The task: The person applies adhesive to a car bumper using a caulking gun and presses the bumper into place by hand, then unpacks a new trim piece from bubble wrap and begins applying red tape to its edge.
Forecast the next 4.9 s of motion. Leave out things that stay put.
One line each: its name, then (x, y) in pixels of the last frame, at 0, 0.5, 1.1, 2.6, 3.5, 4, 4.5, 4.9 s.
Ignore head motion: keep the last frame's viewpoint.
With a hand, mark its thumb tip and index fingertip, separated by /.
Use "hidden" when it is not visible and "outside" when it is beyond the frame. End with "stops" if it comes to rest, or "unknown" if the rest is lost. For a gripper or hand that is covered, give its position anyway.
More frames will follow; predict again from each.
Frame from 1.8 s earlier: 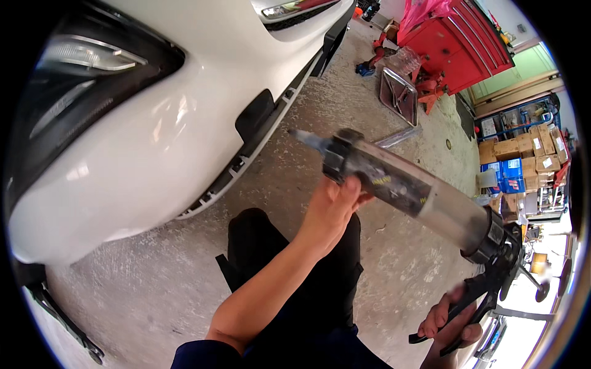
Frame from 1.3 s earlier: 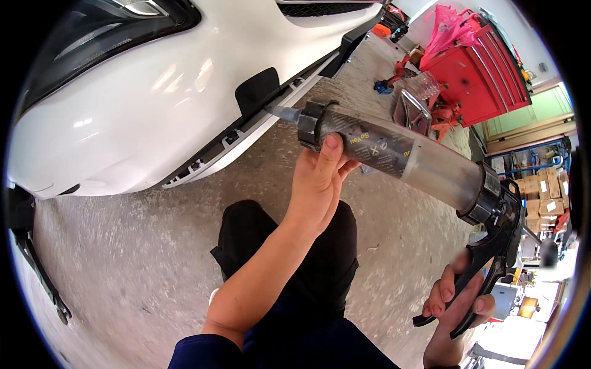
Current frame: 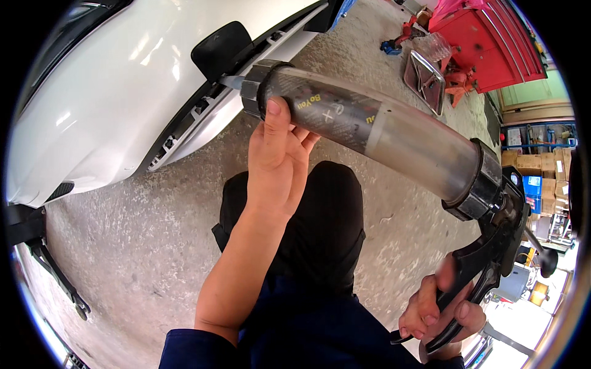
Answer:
caulking gun: (417, 152) (417, 156) (416, 163) (415, 168) (262, 239) (157, 267) (164, 289) (164, 293)
silver lower bumper trim: (220, 113) (220, 113) (220, 113) (220, 113) (220, 113) (220, 113) (220, 113) (241, 83)
left hand: (263, 100)/(304, 87) (258, 103)/(304, 88) (263, 99)/(303, 90) (272, 111)/(305, 93) (194, 265)/(211, 229) (142, 276)/(148, 269) (151, 295)/(156, 296) (170, 208)/(171, 208)
right hand: (464, 306)/(446, 280) (460, 311)/(441, 288) (456, 325)/(437, 269) (440, 334)/(426, 264) (349, 312)/(292, 286) (214, 211)/(223, 214) (302, 44)/(293, 60) (280, 38)/(274, 54)

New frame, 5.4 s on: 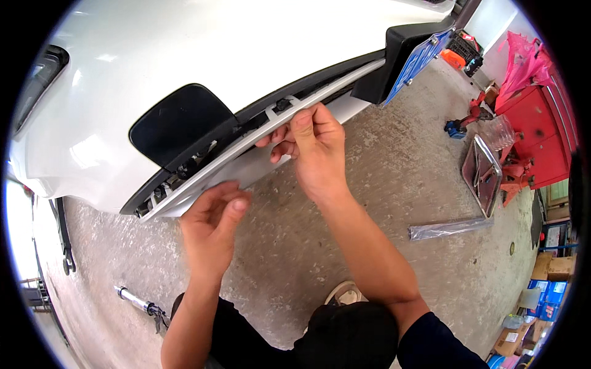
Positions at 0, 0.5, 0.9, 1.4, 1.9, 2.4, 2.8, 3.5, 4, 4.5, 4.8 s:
silver lower bumper trim: (248, 155) (244, 147) (239, 146) (226, 175) (224, 176) (207, 185) (202, 186) (208, 181) (237, 168) (262, 149) (259, 139)
left hand: (241, 198)/(235, 185) (286, 137)/(282, 125) (284, 132)/(283, 124) (182, 215)/(197, 216) (166, 206)/(182, 212) (170, 203)/(180, 205) (170, 203)/(178, 206) (160, 202)/(174, 211) (181, 208)/(169, 207) (178, 182)/(154, 188) (179, 183)/(157, 187)
right hand: (306, 105)/(287, 123) (334, 77)/(298, 112) (332, 79)/(308, 119) (250, 142)/(253, 150) (239, 148)/(247, 161) (238, 148)/(245, 156) (242, 142)/(248, 155) (240, 136)/(247, 161) (228, 144)/(239, 164) (321, 128)/(314, 128) (431, 90)/(451, 60)

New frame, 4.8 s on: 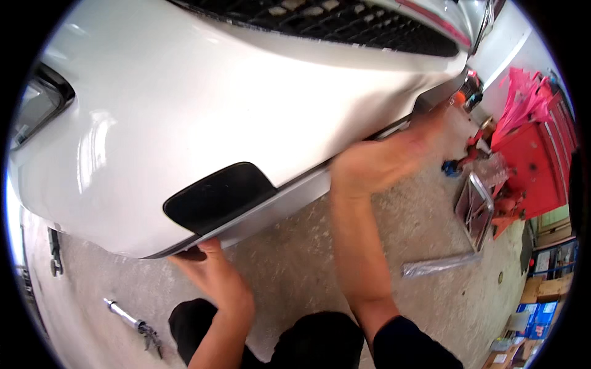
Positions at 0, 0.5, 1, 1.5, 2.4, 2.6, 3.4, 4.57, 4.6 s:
silver lower bumper trim: (282, 203) (274, 207) (266, 202) (269, 219) (231, 238) (228, 239) (214, 242) (244, 214) (245, 211)
left hand: (200, 241)/(167, 230) (193, 243)/(171, 228) (197, 233)/(167, 225) (233, 230)/(167, 248) (197, 243)/(195, 248) (194, 243)/(191, 247) (180, 241)/(184, 247) (183, 251)/(163, 245) (186, 249)/(164, 243)
right hand: (451, 184)/(470, 145) (494, 217)/(504, 191) (409, 162)/(414, 144) (304, 181)/(320, 189) (195, 244)/(215, 248) (189, 246)/(207, 243) (193, 242)/(200, 246) (260, 244)/(303, 213) (266, 240)/(311, 208)

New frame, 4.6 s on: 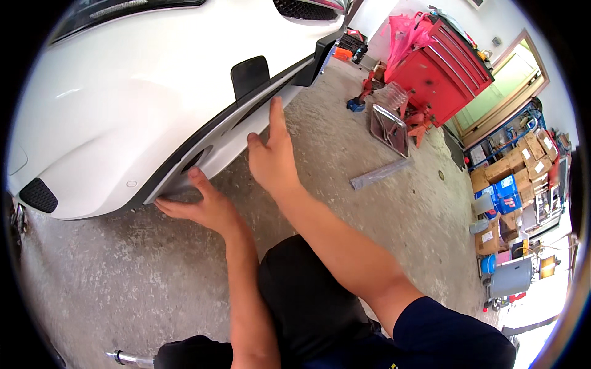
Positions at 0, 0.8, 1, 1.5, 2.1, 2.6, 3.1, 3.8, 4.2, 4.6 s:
silver lower bumper trim: (226, 137) (229, 129) (228, 123) (235, 118) (236, 118) (246, 116) (247, 113) (246, 121) stops
left hand: (194, 167)/(158, 200) (197, 144)/(164, 171) (196, 141)/(165, 167) (195, 142)/(165, 164) (188, 144)/(167, 169) (182, 162)/(161, 173) (181, 158)/(154, 177) (173, 188)/(150, 213) (305, 47)/(245, 10) (305, 368)/outside
right hand: (256, 134)/(280, 100) (261, 131)/(272, 84) (257, 128)/(270, 84) (281, 85)/(277, 90) (307, 63)/(277, 75) (287, 70)/(276, 85) (277, 75)/(276, 89) (276, 112)/(269, 121) (319, 243)/(318, 242) (448, 362)/(447, 362)

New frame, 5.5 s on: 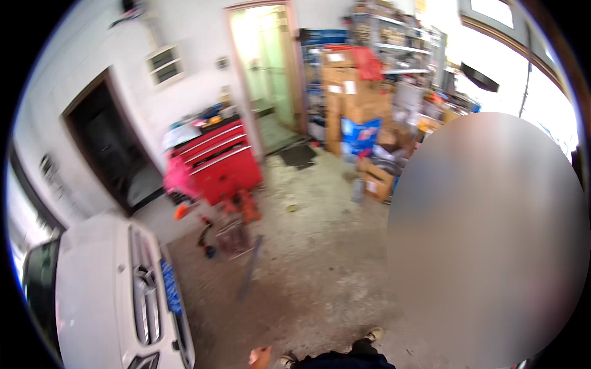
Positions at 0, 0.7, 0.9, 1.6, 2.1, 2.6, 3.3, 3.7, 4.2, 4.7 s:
left hand: (268, 347)/(263, 348) (388, 270)/(382, 274) (421, 240)/(415, 242) (492, 227)/(489, 226) (528, 208)/(524, 208) (541, 202)/(539, 203) (531, 183)/(529, 184) (526, 166)/(524, 167) (516, 162)/(516, 165) (497, 119)/(496, 120)
right hand: (402, 364)/(399, 363) (474, 321)/(473, 320) (469, 337)/(467, 338) (497, 305)/(496, 307) (529, 260)/(528, 263) (522, 261)/(520, 261) (550, 224)/(549, 226) (547, 206)/(546, 207) (533, 158)/(533, 159) (524, 156)/(524, 158)

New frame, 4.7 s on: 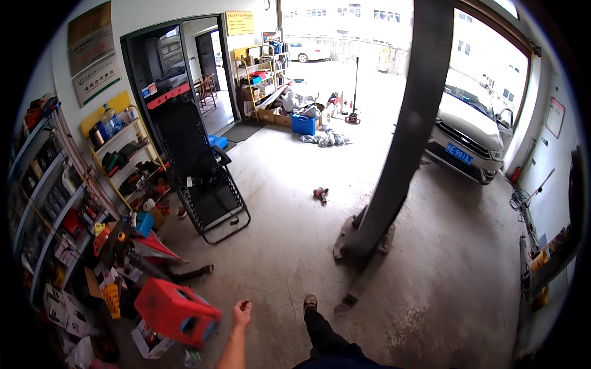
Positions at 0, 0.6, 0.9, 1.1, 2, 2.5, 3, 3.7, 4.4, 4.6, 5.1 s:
trim piece in bubble wrap: (275, 96) (275, 96) (275, 96) (275, 96) (275, 96) (275, 93) (275, 68) (276, 67) (276, 72) (276, 70) (276, 63)
left hand: (249, 304)/(248, 304) (248, 277)/(250, 282) (239, 170)/(239, 172) (249, 129)/(248, 131) (243, 101)/(243, 103) (244, 114)/(243, 116) (262, 85)/(267, 88) (278, 73)/(281, 73) (273, 74)/(274, 76) (271, 72)/(275, 72) (271, 68)/(274, 69)
right hand: outside (329, 168)/(328, 169) (337, 199)/(338, 203) (332, 182)/(333, 185) (283, 103)/(283, 105) (276, 103)/(278, 106) (289, 65)/(289, 67) (281, 73)/(285, 73) (269, 77)/(269, 81) (268, 77)/(268, 80) (273, 66)/(274, 69)

